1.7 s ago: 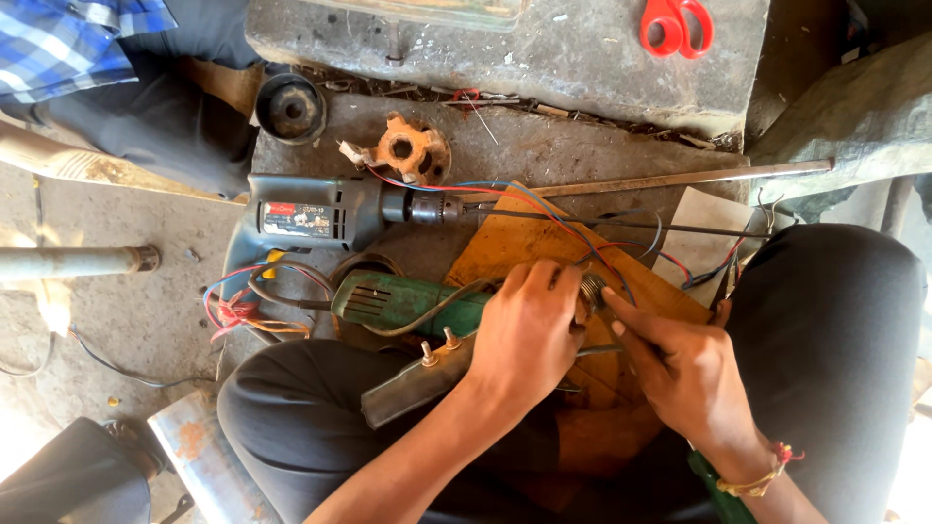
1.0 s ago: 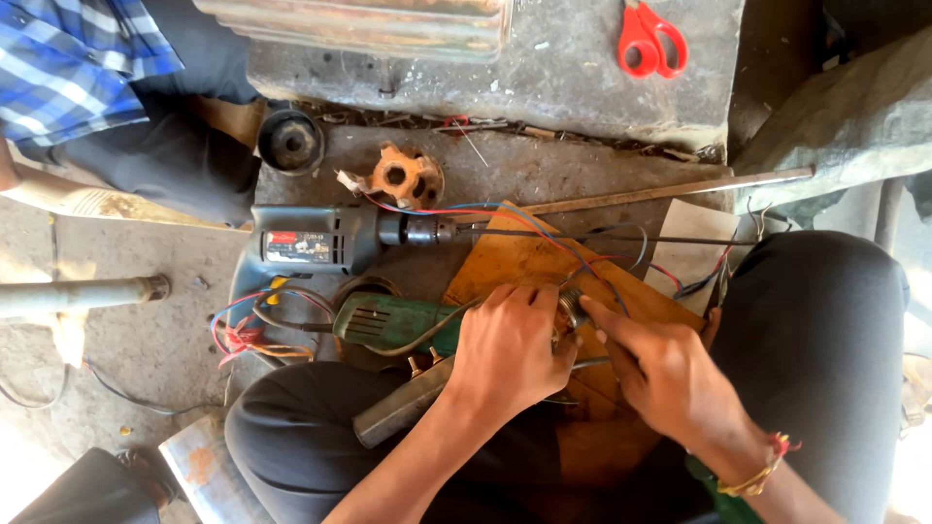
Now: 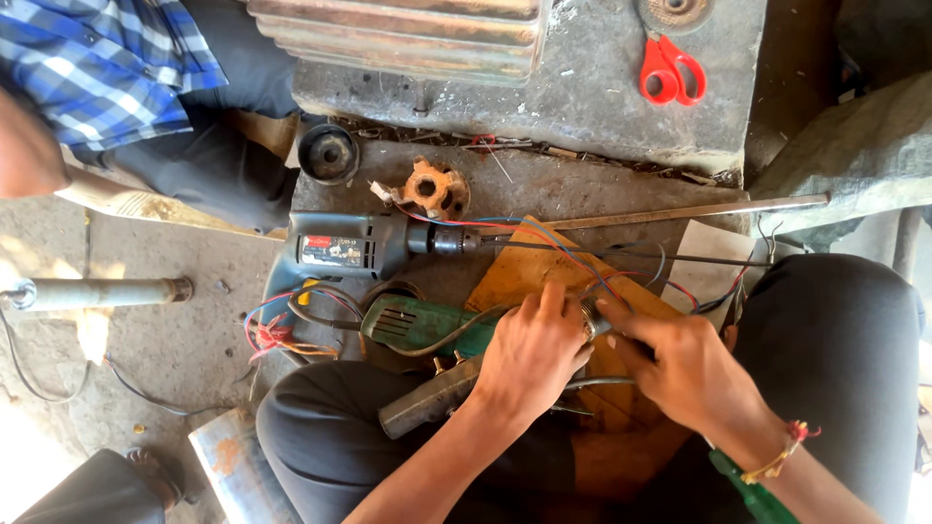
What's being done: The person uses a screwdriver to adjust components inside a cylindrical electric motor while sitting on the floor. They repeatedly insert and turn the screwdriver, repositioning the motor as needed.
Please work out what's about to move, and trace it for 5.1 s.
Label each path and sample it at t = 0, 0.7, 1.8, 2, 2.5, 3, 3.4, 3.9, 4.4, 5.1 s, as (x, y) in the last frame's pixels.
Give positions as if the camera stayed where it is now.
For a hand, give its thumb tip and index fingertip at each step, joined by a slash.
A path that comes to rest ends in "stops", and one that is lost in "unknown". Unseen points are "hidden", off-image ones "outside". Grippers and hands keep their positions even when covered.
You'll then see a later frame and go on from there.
green-handled screwdriver: (721, 461) (722, 484) (712, 490) (715, 460) (714, 491) (715, 460) (721, 487) (725, 434) (744, 489) (739, 457)
left hand: (585, 349)/(566, 325) (582, 352)/(570, 322) (590, 357)/(569, 313) (591, 356)/(571, 321) (586, 339)/(566, 314) (591, 346)/(563, 318) (590, 342)/(571, 299) (590, 358)/(568, 323) (591, 343)/(571, 307) (585, 343)/(562, 315)
right hand: (612, 339)/(596, 296) (629, 358)/(620, 316) (625, 365)/(617, 317) (634, 352)/(598, 294) (634, 371)/(626, 328) (629, 355)/(609, 303) (638, 373)/(622, 323) (616, 332)/(595, 295) (649, 361)/(635, 322) (629, 344)/(613, 311)

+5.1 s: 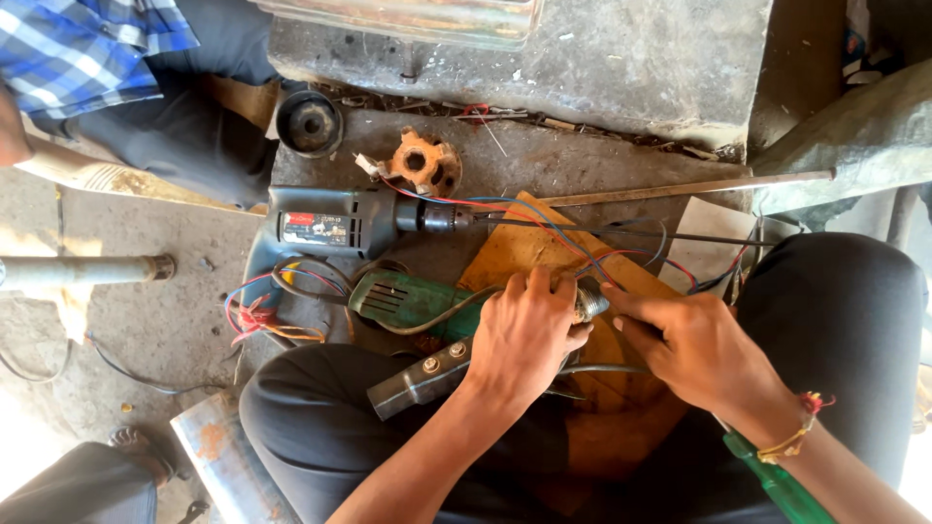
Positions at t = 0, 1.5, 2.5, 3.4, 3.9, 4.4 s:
green-handled screwdriver: (735, 442) (709, 427) (693, 453) (702, 503) (697, 419) (708, 439)
left hand: (581, 327)/(558, 299) (581, 331)/(558, 290) (573, 328)/(553, 298) (575, 325)/(550, 298) (574, 319)/(550, 297) (567, 313)/(550, 294)
right hand: (627, 329)/(610, 294) (606, 320)/(593, 284) (622, 344)/(607, 296) (608, 391)/(590, 357) (600, 311)/(587, 278) (614, 321)/(606, 282)

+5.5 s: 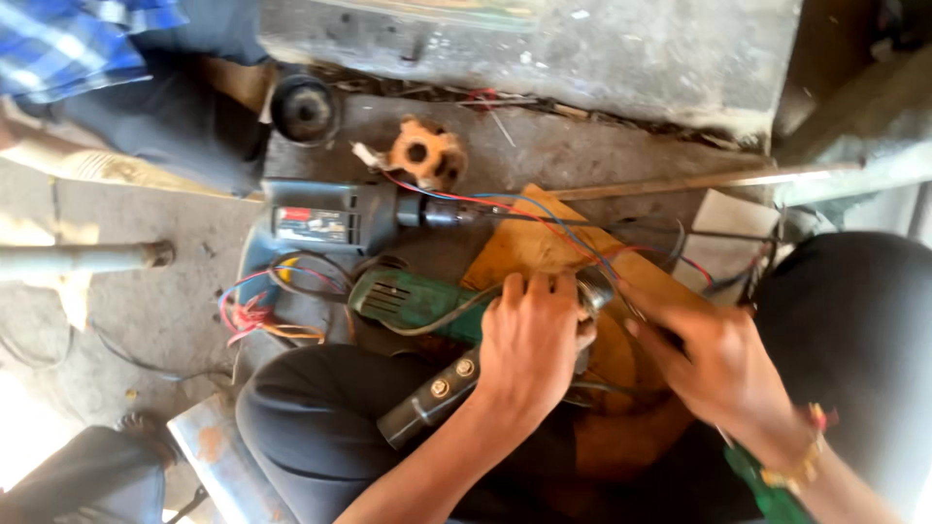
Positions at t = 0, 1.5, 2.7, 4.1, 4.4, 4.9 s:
green-handled screwdriver: (738, 461) (749, 426) (745, 429) (745, 488) (746, 435) (739, 443)
right hand: (635, 328)/(628, 286) (637, 328)/(611, 284) (622, 316)/(605, 272) (629, 363)/(622, 339) (628, 312)/(615, 275) (638, 321)/(628, 282)

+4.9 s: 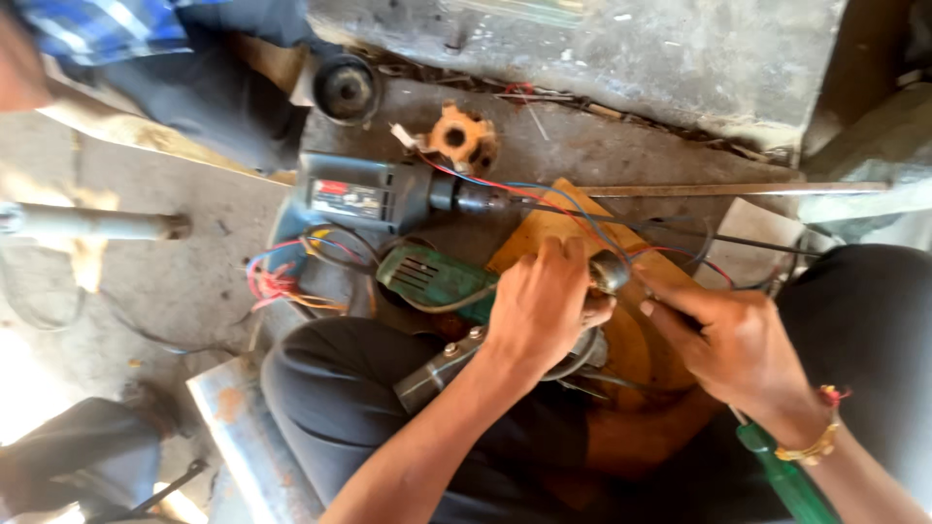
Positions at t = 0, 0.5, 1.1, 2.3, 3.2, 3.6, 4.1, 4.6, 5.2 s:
green-handled screwdriver: (750, 435) (734, 489) (744, 432) (764, 436) (751, 435) (743, 423) (738, 440) (734, 423) (730, 425)
left hand: (602, 299)/(571, 270) (611, 302)/(570, 286) (604, 309)/(572, 289) (611, 311)/(578, 285) (599, 297)/(573, 285) (604, 298)/(579, 289) (598, 298)/(571, 291) (600, 297)/(576, 289) (616, 304)/(582, 289)
right hand: (658, 314)/(652, 276) (620, 362)/(609, 327) (640, 308)/(630, 271) (651, 313)/(640, 275) (647, 309)/(638, 275) (640, 304)/(630, 261) (648, 318)/(641, 280) (639, 297)/(632, 260) (640, 297)/(637, 259)

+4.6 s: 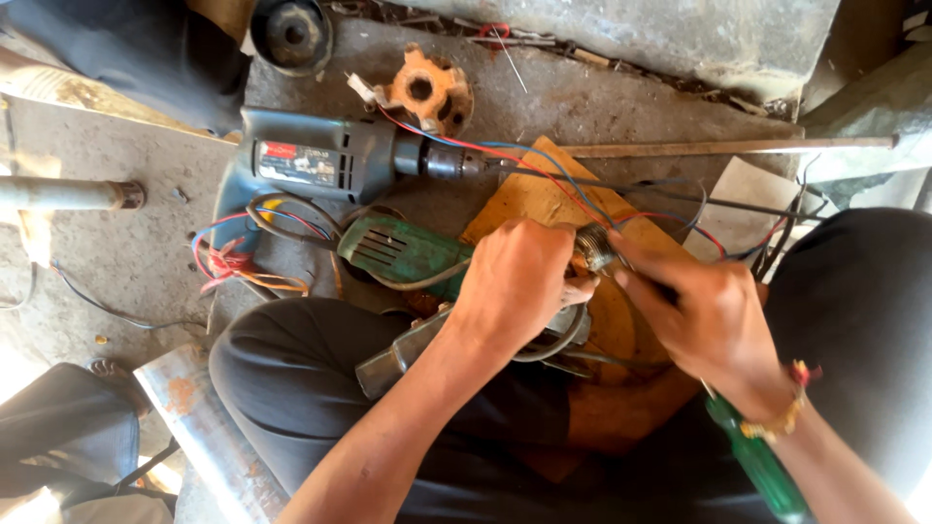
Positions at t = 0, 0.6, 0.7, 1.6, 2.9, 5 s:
left hand: (581, 273)/(555, 265) (598, 281)/(562, 264) (593, 281)/(558, 264) (607, 288)/(597, 218) (597, 289)/(587, 239) unknown
right hand: (623, 274)/(616, 233) (624, 273)/(622, 231) (630, 287)/(629, 247) (628, 286)/(625, 245) (631, 291)/(629, 252) unknown

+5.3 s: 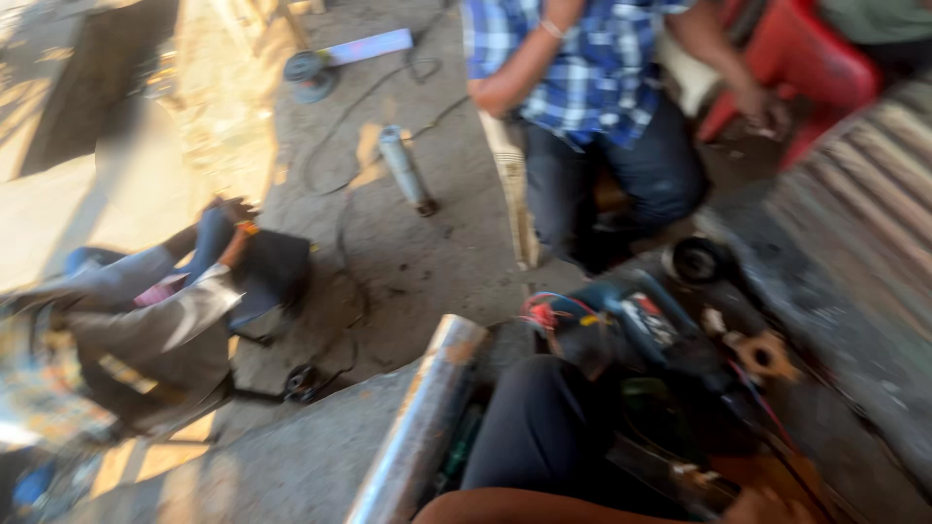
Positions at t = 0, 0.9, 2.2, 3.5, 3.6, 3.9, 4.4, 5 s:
dark cylindrical motor part with two bolts and threaded end: hidden (691, 500) (732, 518) (678, 504) (675, 503) (668, 503) (669, 510) (677, 513)
right hand: (727, 487)/(725, 466) (768, 515)/(758, 496) outside outside outside outside outside outside

